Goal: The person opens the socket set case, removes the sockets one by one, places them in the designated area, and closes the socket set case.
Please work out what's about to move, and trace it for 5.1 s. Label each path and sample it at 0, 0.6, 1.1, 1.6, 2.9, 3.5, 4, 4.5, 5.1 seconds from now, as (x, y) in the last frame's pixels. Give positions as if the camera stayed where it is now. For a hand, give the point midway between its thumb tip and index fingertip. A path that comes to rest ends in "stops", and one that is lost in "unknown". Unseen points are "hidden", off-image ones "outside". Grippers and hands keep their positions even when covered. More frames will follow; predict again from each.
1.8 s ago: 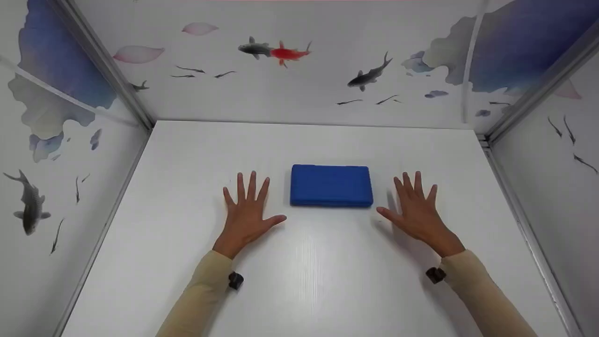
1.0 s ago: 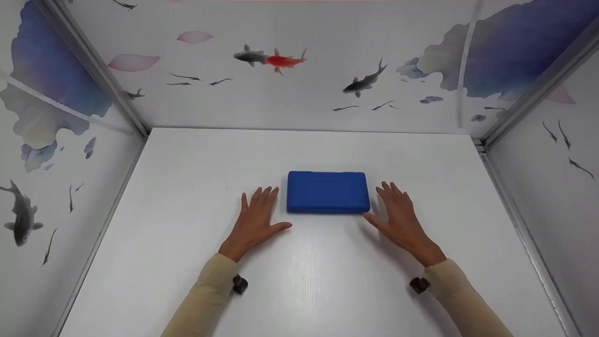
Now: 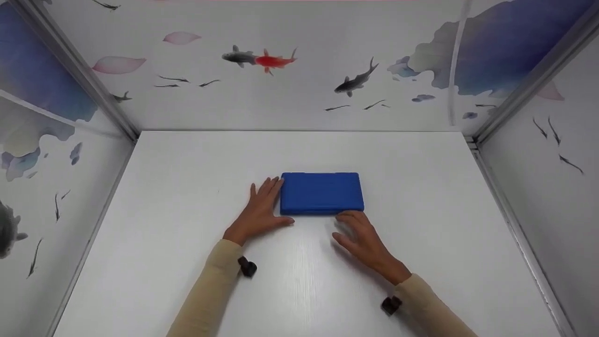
right hand: (339, 228) (336, 228) (330, 226) (328, 220) (325, 222) (329, 219) (330, 219) (353, 218) (374, 203)

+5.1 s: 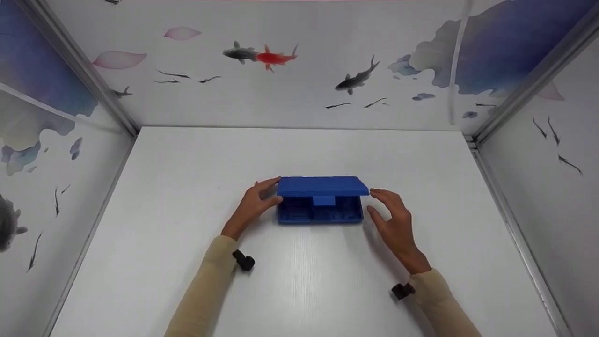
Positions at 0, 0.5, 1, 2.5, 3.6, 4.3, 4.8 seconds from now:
left hand: (287, 188) (289, 190) (290, 199) (291, 212) stops
right hand: (373, 201) (372, 191) (371, 188) (365, 170) (361, 174) (363, 173) (359, 169)

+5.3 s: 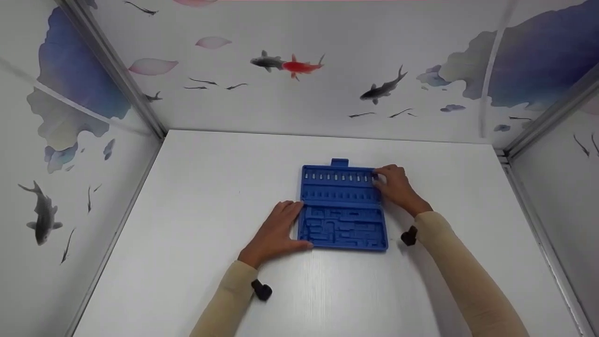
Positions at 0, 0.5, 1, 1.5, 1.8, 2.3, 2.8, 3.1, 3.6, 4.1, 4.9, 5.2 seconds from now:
small metal bit socket: (373, 178) (374, 178) (374, 178) (374, 177) (374, 175) (392, 180) (402, 196) (400, 196) (400, 199) (398, 198) hidden hidden
right hand: (378, 178) (377, 178) (378, 178) (377, 179) (378, 175) (394, 182) (403, 199) (403, 201) (402, 202) (401, 200) (374, 185) (372, 182)

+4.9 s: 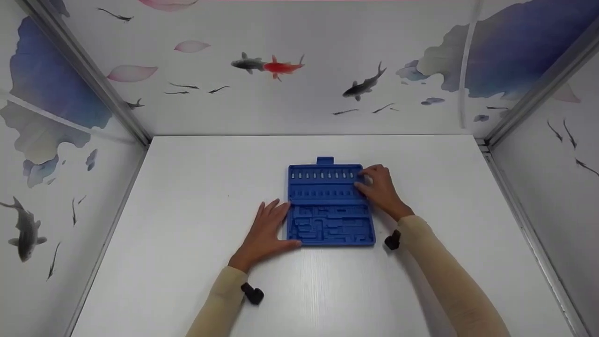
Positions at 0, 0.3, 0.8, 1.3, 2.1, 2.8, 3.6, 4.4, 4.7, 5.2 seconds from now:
small metal bit socket: (352, 175) (352, 175) (351, 175) (351, 174) (382, 168) (389, 194) (385, 194) hidden hidden hidden
right hand: (361, 180) (359, 178) (356, 175) (355, 177) (384, 171) (393, 199) (389, 199) (363, 183) (356, 180) (355, 177)

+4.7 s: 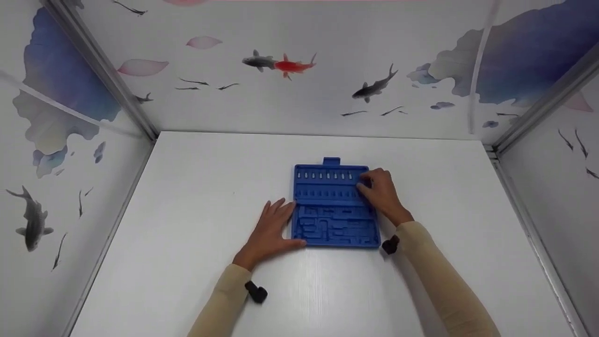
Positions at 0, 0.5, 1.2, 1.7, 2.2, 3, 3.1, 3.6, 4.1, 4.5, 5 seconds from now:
small metal bit socket: (350, 176) (350, 176) (350, 176) (351, 175) (352, 176) (350, 176) (351, 175) (371, 170) (403, 190) (402, 198) (397, 199)
right hand: (363, 182) (361, 179) (359, 178) (355, 175) (355, 174) (356, 176) (356, 176) (374, 171) (402, 193) (405, 201) (401, 202)

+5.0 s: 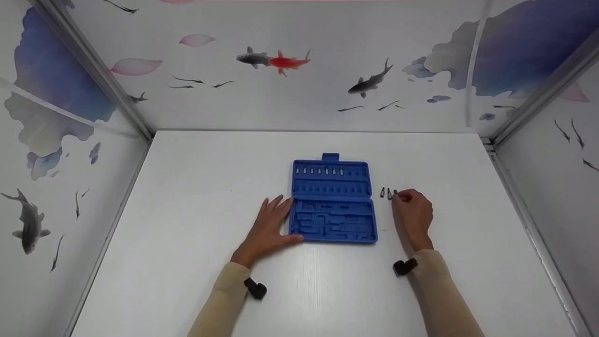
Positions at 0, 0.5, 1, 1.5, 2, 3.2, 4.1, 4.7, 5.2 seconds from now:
small metal bit socket: (341, 171) (341, 171) (341, 171) (341, 171) (342, 171) (344, 167) (398, 181) (404, 194) (399, 195)
right hand: (399, 196) (394, 186) (356, 176) (346, 173) (345, 172) (348, 167) (397, 185) (408, 199) (404, 198)

